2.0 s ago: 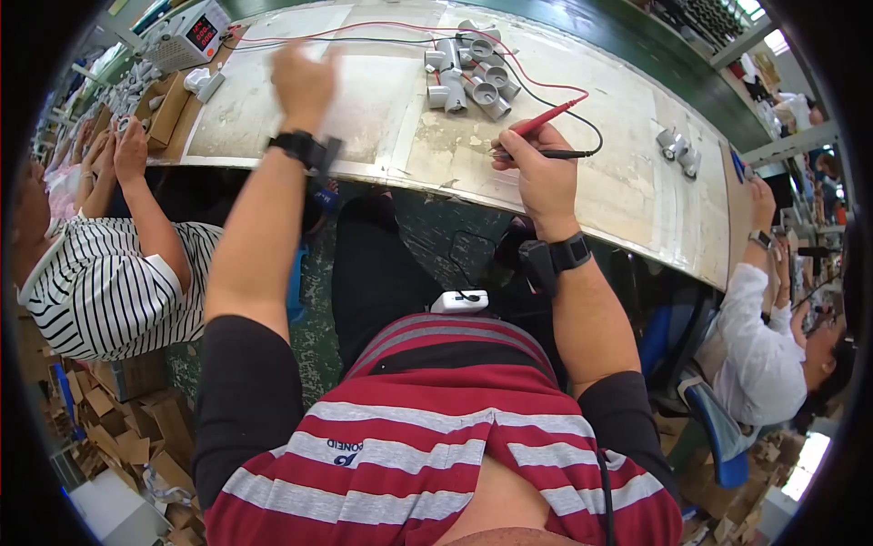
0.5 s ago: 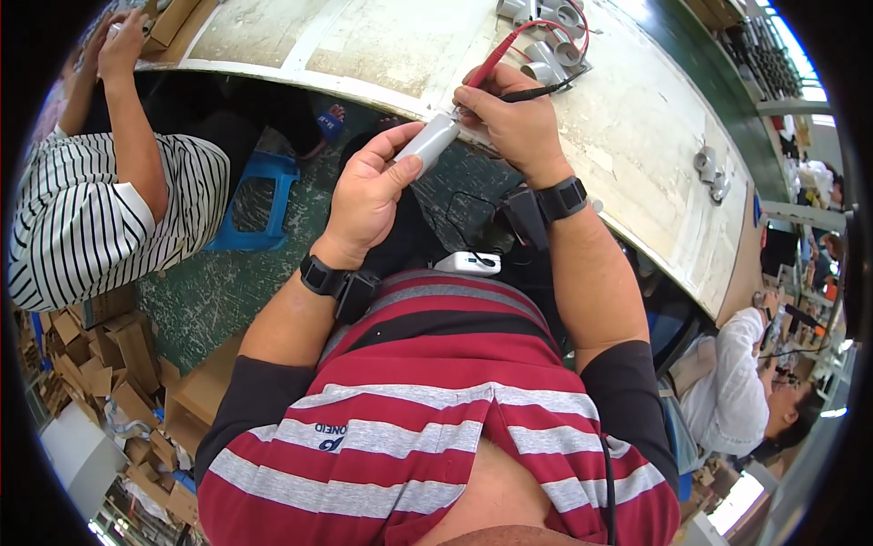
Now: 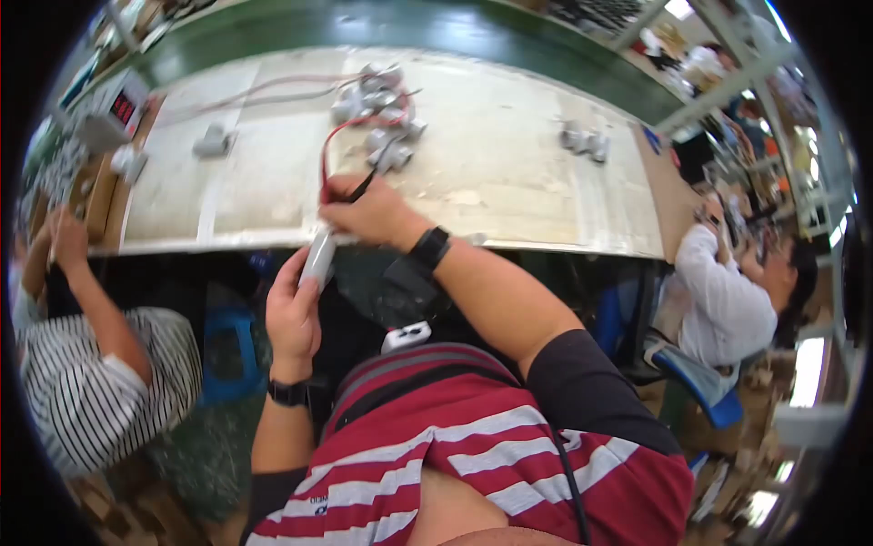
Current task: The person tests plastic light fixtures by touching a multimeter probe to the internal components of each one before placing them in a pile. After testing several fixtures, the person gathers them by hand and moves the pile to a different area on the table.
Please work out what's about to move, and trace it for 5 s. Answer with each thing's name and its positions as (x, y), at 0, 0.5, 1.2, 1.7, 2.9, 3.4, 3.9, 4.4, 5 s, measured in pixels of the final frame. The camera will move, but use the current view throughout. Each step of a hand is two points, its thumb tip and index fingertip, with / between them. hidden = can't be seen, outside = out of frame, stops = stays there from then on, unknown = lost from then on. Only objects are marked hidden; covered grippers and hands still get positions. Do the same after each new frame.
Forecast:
red and black test probes: (341, 191) (328, 189) (320, 184) (313, 184) (479, 152) (412, 171) (373, 184) (367, 184) (366, 183)
gray plastic light fixture: (319, 258) (319, 253) (317, 250) (320, 253) (295, 148) stops
gray plastic light fixture: (390, 153) (390, 153) (390, 153) (390, 153) (396, 150) (351, 258) (355, 268) stops
left hand: (313, 276)/(308, 248) (299, 270)/(301, 244) (294, 265)/(300, 238) (304, 268)/(303, 242) (408, 161)/(388, 127) (366, 283)/(340, 228) (367, 293)/(359, 241) (373, 294)/(365, 239) (379, 298)/(367, 242)
right hand: (323, 212)/(327, 211) (322, 209)/(320, 199) (316, 211)/(316, 202) (317, 210)/(307, 197) (455, 154)/(452, 149) (387, 184)/(384, 180) (352, 205)/(349, 200) stops

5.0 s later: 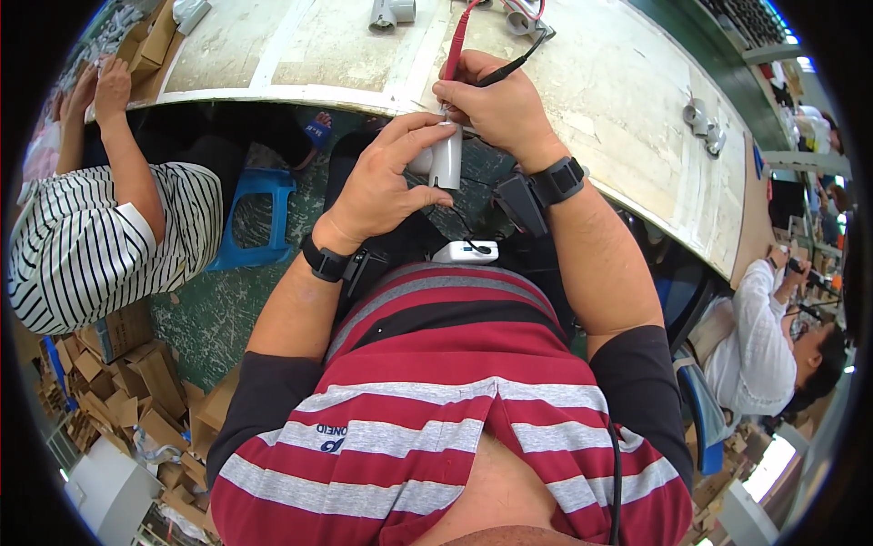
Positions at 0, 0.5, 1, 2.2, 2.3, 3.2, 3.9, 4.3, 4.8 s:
red and black test probes: (468, 68) (467, 67) (472, 69) (624, 43) (619, 40) (438, 60) (420, 65) stops
gray plastic light fixture: (443, 156) (442, 154) (446, 152) (253, 11) (253, 11) hidden hidden hidden hidden
gray plastic light fixture: outside outside outside outside outside (374, 137) (362, 138) stops
left hand: (447, 199)/(455, 131) (445, 197)/(452, 129) (447, 198)/(458, 127) (469, 9)/outside (459, 12)/outside (346, 139)/(367, 113) (332, 138)/(355, 116) stops
right hand: (438, 87)/(438, 82) (437, 87)/(438, 82) (443, 85)/(444, 82) (600, 30)/(594, 28) (596, 28)/(589, 25) (402, 80)/(402, 75) (390, 87)/(392, 79) stops

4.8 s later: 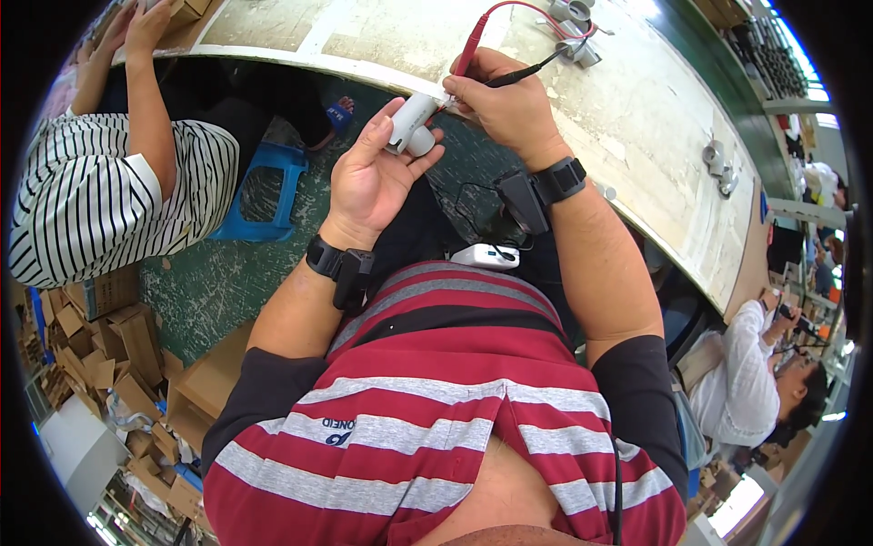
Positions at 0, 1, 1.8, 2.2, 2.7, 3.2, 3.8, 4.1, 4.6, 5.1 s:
red and black test probes: (479, 66) (472, 65) (743, 58) (730, 105) (591, 72) (532, 73) (523, 87) (516, 82) (506, 73) (509, 75)
gray plastic light fixture: (412, 124) (418, 118) outside stops
gray plastic light fixture: (578, 49) (578, 49) (578, 49) (569, 55) (482, 149) (473, 154) (443, 119) (441, 116) stops
left hand: (381, 120)/(405, 101) (382, 118)/(400, 97) (576, 52)/(559, 13) (575, 72)/(570, 34) (489, 185)/(498, 128) (469, 179)/(496, 136) (446, 119)/(430, 93) (437, 112)/(423, 94) (420, 102)/(424, 94) (418, 98)/(432, 95)
right hand: (448, 80)/(449, 75) (451, 78)/(453, 75) (728, 42)/(726, 39) (708, 90)/(698, 78) (562, 70)/(555, 62) (502, 78)/(501, 75) (491, 87)/(492, 84) (483, 84)/(486, 82) (475, 78)/(479, 77) (476, 80)/(479, 79)

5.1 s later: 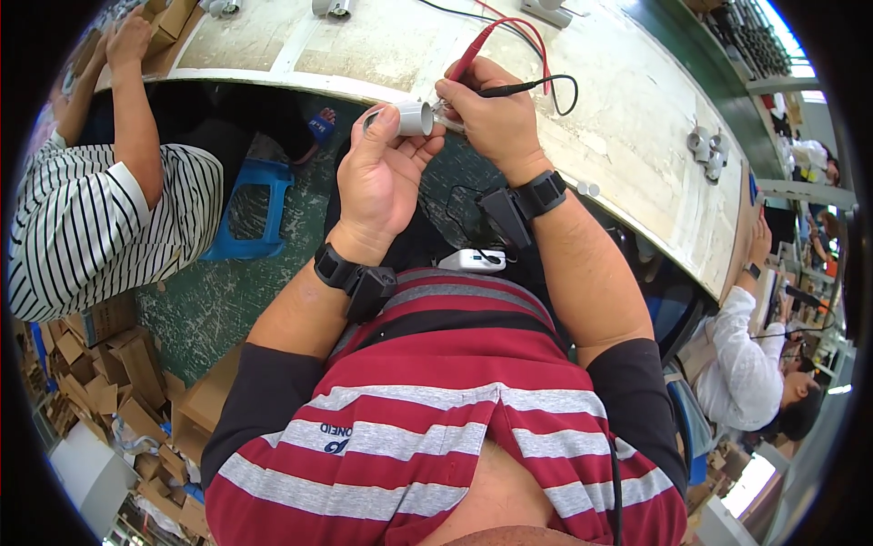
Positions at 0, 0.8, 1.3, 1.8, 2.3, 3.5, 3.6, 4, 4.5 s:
red and black test probes: (476, 76) (465, 77) (673, 0) (712, 39) (588, 51) (447, 64) (447, 64) (448, 67) (443, 75)
gray plastic light fixture: (404, 120) (407, 115) outside outside stops
gray plastic light fixture: (547, 12) (547, 12) (547, 12) (554, 18) (469, 145) (402, 158) stops
left hand: (383, 109)/(398, 104) (386, 110)/(393, 98) (389, 16)/outside (542, 21)/outside (460, 131)/(468, 119) (398, 117)/(414, 132) stops
right hand: (443, 85)/(447, 83) (436, 85)/(439, 83) outside (684, 24)/(681, 23) (565, 30)/(564, 32) (411, 83)/(414, 79) (412, 83)/(414, 78) (412, 81)/(415, 80) (411, 92)/(412, 87)

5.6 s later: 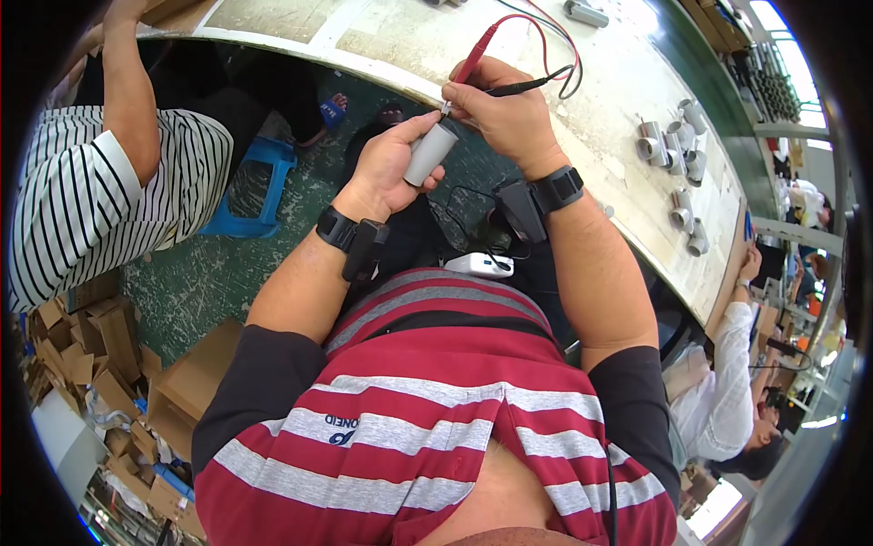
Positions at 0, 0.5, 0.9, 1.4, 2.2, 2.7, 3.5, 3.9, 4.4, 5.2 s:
red and black test probes: (486, 75) (487, 73) (579, 34) (724, 61) (731, 86) (565, 110) (517, 81) (500, 78) stops
gray plastic light fixture: (430, 156) (431, 153) (391, 90) outside stops
gray plastic light fixture: (587, 14) (587, 14) (587, 14) (587, 14) (546, 144) (462, 148) (461, 144) (449, 141) (449, 153) (448, 152)
left hand: (429, 114)/(440, 131) (430, 112)/(442, 130) (388, 53)/(389, 63) (515, 30)/(507, 12) (562, 142)/(561, 122) (469, 120)/(478, 131) (465, 119)/(474, 132) (454, 112)/(463, 129) (449, 110)/(461, 126) (445, 106)/(456, 117)
right hand: (448, 89)/(447, 83) (450, 88)/(450, 82) (528, 42)/(527, 37) (691, 44)/(687, 39) (692, 56)/(691, 51) (526, 106)/(522, 99) (481, 89)/(482, 88) (473, 87)/(476, 86) (468, 90)/(470, 81) (465, 87)/(469, 80)

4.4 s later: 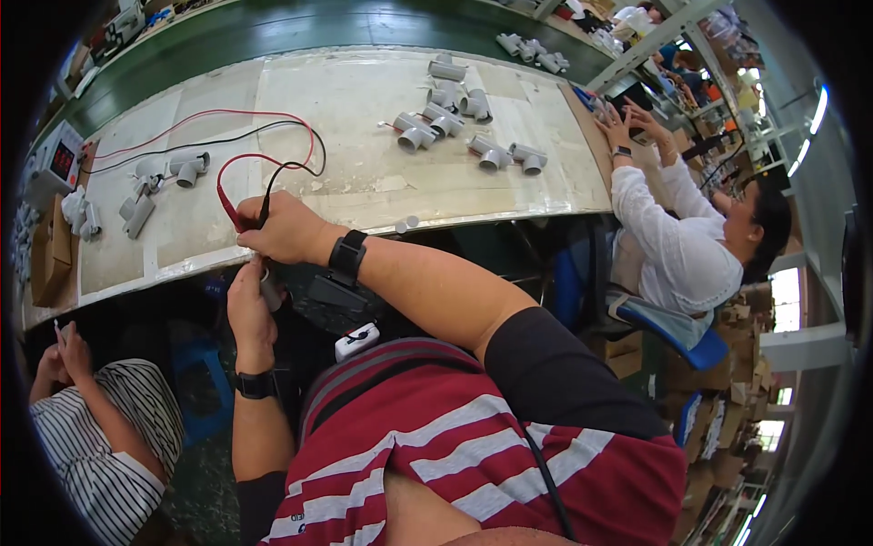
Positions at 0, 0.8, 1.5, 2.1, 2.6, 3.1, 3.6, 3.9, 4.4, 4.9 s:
red and black test probes: (248, 218) (250, 216) (257, 207) (381, 115) (414, 184) stops
gray plastic light fixture: (270, 289) (270, 288) (270, 292) (180, 180) (177, 189) hidden hidden hidden hidden hidden
bunch of gray plastic light fixtures: (532, 52) (532, 52) (532, 52) (532, 52) (532, 52) (426, 21) (411, 24) (420, 59) (446, 85) (446, 85)
left hand: (252, 256)/(270, 258) (249, 255)/(266, 252) (255, 257)/(271, 263) (202, 190)/(187, 177) (347, 98)/(337, 75) (406, 39)/(399, 17) (388, 43)/(390, 30) (390, 95)/(405, 70) (383, 111)/(385, 64) (526, 362)/(552, 318)
right hand: (243, 240)/(243, 230) (242, 239)/(244, 228) (248, 229)/(252, 223) (397, 139)/(397, 141) (455, 159)/(451, 147) (439, 36)/(456, 25) (414, 31)/(420, 30) (431, 78)/(429, 71) (509, 82)/(504, 70) (515, 161)/(521, 139)

